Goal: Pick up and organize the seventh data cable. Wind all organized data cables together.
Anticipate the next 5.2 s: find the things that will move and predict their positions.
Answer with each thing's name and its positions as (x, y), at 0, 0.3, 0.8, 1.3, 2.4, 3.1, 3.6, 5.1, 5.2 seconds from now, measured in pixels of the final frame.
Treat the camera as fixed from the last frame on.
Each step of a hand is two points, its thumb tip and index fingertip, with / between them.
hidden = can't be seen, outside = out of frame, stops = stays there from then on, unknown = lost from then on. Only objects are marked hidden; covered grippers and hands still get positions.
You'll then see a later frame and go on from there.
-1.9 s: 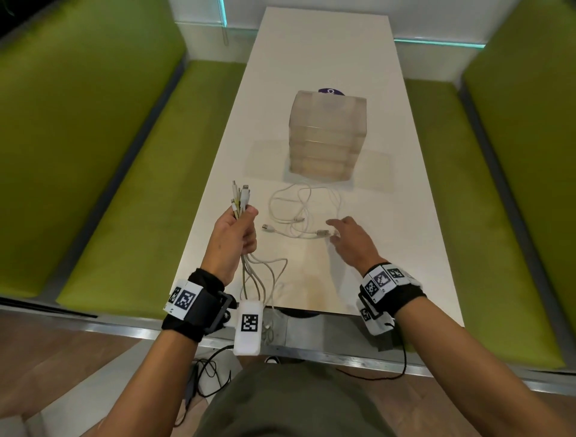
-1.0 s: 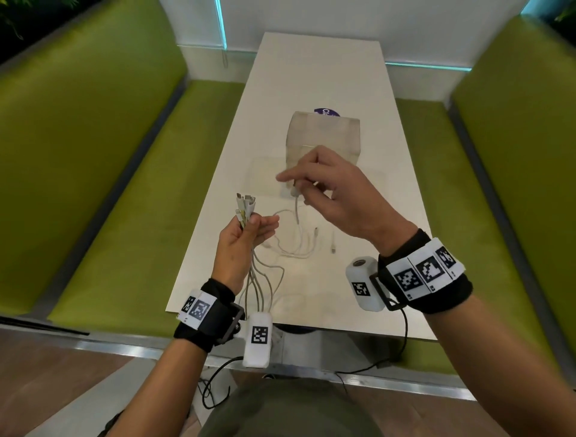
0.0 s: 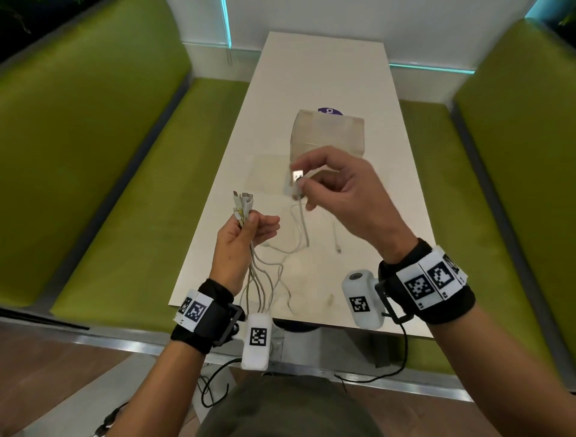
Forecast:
bundle of white data cables: (250, 257) (261, 257) (250, 266) (255, 264) (248, 251) (251, 257) (253, 258) (303, 273) (301, 272)
white USB data cable: (302, 225) (280, 254) hidden hidden hidden hidden hidden hidden hidden
thin white data cable: (297, 225) (297, 225) (297, 225) (308, 215) (271, 249) (280, 279) hidden hidden hidden
left hand: (251, 214)/(266, 220) (265, 219)/(283, 215) (249, 217)/(255, 226) (253, 213)/(259, 224) (229, 203)/(240, 209) (230, 195)/(240, 206) (235, 196)/(245, 208) (316, 247)/(324, 244) (314, 250)/(325, 244)
right hand: (302, 183)/(295, 168) (279, 214)/(272, 205) (341, 239)/(325, 237) (344, 257)/(340, 257) (288, 265)/(284, 281) (297, 343)/(286, 318) (304, 302)/(297, 301) (305, 233)/(298, 228) (308, 230)/(298, 225)

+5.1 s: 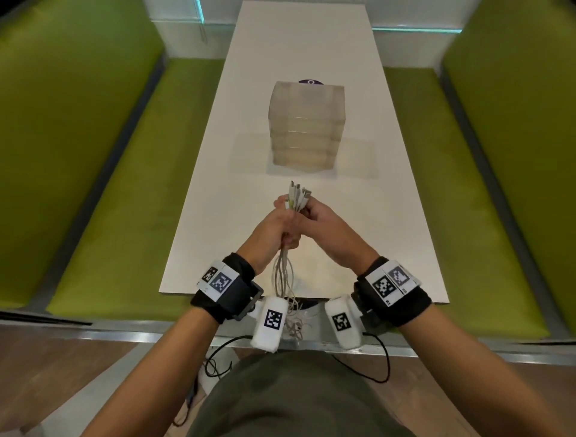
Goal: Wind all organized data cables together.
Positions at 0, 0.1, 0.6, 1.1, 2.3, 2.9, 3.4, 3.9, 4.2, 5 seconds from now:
bundle of white data cables: (285, 248) (284, 248) (290, 244) (279, 263) (308, 217) (301, 238) (295, 243) (291, 229) (283, 243) (284, 250)
left hand: (297, 220)/(305, 217) (295, 225)/(306, 218) (299, 221)/(308, 231) (300, 231)/(292, 251) (294, 267)/(287, 281) (317, 236)/(313, 244) (297, 206)/(315, 227) (295, 221)/(296, 238) (268, 206)/(287, 200) (276, 198)/(288, 216)
right hand: (283, 207)/(278, 204) (288, 204)/(278, 200) (296, 189)/(286, 200) (299, 248)/(286, 220) (343, 170)/(357, 181) (315, 213)/(322, 223) (308, 218)/(317, 228) (309, 205)/(322, 217) (282, 223)/(294, 228) (275, 242)/(276, 259)

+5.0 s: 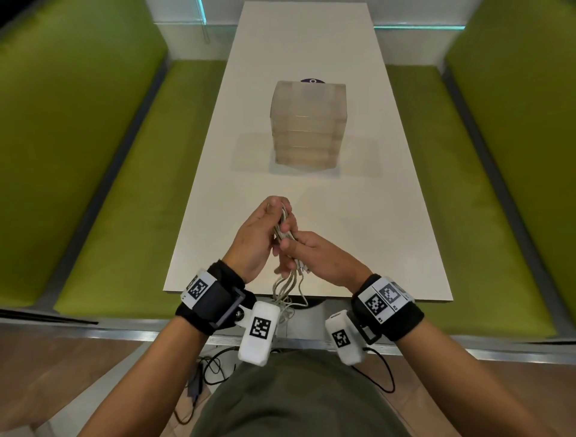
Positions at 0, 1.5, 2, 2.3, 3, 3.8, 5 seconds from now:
bundle of white data cables: (286, 248) (307, 182) (326, 160) (310, 176) (311, 181) (320, 169) (301, 265)
left hand: (278, 196)/(290, 214) (317, 241)/(316, 255) (323, 264)/(317, 272) (319, 227)/(312, 245) (319, 246)/(311, 261) (320, 237)/(316, 260) (316, 263)/(302, 286)
right hand: (277, 240)/(278, 257) (302, 177)/(299, 195) (319, 149)/(313, 171) (302, 173)/(298, 194) (305, 178)/(300, 198) (313, 171)/(313, 194) (310, 284)/(309, 265)

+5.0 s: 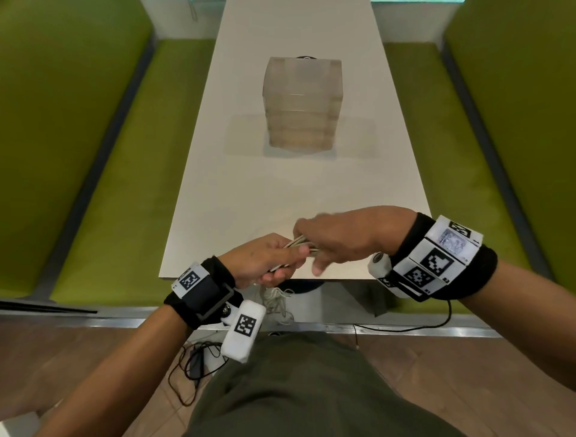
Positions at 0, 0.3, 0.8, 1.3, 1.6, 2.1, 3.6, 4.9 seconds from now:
bundle of white data cables: (297, 247) (301, 259) (307, 265) (307, 263) (307, 256) (315, 204) (287, 229) (285, 252)
left hand: (313, 244)/(298, 268) (321, 260)/(302, 282) (322, 257)/(296, 282) (316, 239)/(298, 278) (318, 232)/(304, 275) (295, 219)/(291, 237) (294, 204)/(294, 197) (296, 189)/(276, 227)
right hand: (306, 266)/(305, 247) (303, 288)/(326, 273) (309, 279)/(325, 281) (306, 272)/(329, 279) (308, 267)/(329, 274) (320, 221)/(345, 223) (276, 244)/(281, 251) (270, 255)/(275, 280)

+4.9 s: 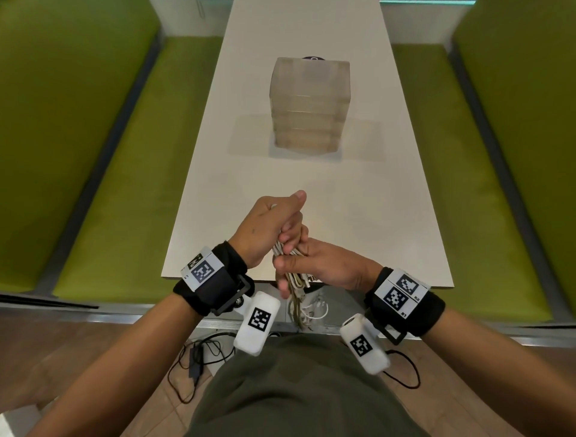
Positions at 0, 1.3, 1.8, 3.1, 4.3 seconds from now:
bundle of white data cables: (290, 257) (348, 139) (345, 154) (302, 220) (307, 280)
left hand: (303, 193)/(282, 231) (297, 259)/(302, 269) (301, 248)/(298, 262) (290, 226)/(315, 261) (315, 303)/(310, 314)
right hand: (274, 259)/(279, 284) (323, 155)/(333, 174) (326, 166)/(336, 184) (308, 238)/(316, 247) (316, 302)/(328, 296)

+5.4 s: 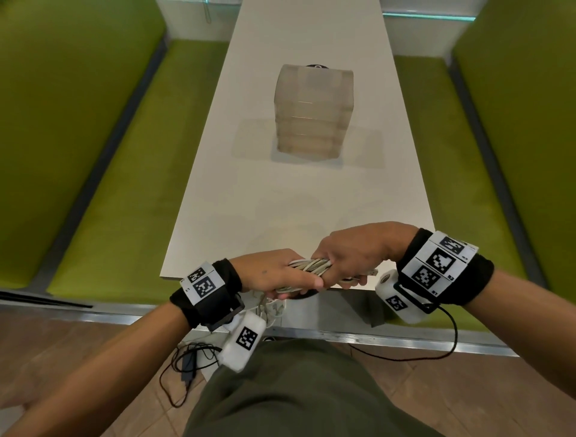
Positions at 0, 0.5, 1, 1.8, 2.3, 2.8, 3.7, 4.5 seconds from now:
bundle of white data cables: (311, 268) (320, 213) (308, 199) (289, 229) (291, 229) (292, 248) (306, 220) (342, 159)
left hand: (327, 279)/(307, 292) (304, 256)/(301, 272) (268, 200)/(294, 221) (286, 203)/(301, 206) (304, 212)/(302, 199) (318, 226)/(305, 226) (316, 224)/(305, 188) (311, 246)/(314, 231)
right hand: (315, 284)/(324, 284) (326, 228)/(340, 230) (304, 215)/(309, 223) (286, 243)/(292, 249) (285, 254)/(289, 264) (280, 270)/(270, 280) (291, 234)/(294, 249) (320, 166)/(322, 178)

